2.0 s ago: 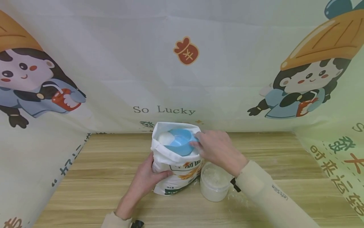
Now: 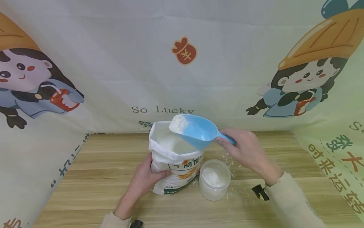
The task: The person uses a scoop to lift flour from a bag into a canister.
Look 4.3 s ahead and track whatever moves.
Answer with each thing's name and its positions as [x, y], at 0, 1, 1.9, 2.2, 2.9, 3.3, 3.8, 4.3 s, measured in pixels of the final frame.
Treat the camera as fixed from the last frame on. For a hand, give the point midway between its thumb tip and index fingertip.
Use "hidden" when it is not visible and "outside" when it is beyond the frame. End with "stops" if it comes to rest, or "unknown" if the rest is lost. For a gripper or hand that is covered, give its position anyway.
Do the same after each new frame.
blue plastic scoop: [200, 131] [228, 139] [247, 159] [246, 164] [243, 165] [239, 167] [235, 167] [231, 165]
right hand: [210, 137] [235, 146] [253, 161] [253, 164] [250, 164] [246, 165] [241, 164] [240, 162]

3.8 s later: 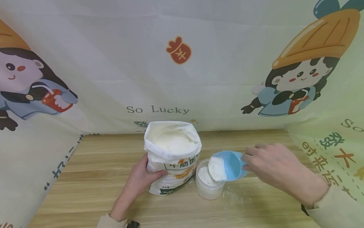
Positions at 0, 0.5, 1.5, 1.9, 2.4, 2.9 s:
blue plastic scoop: [230, 166] [227, 164] [231, 163] [237, 162] [244, 154] [241, 162]
right hand: [236, 163] [235, 161] [240, 162] [245, 164] [249, 162] [245, 171]

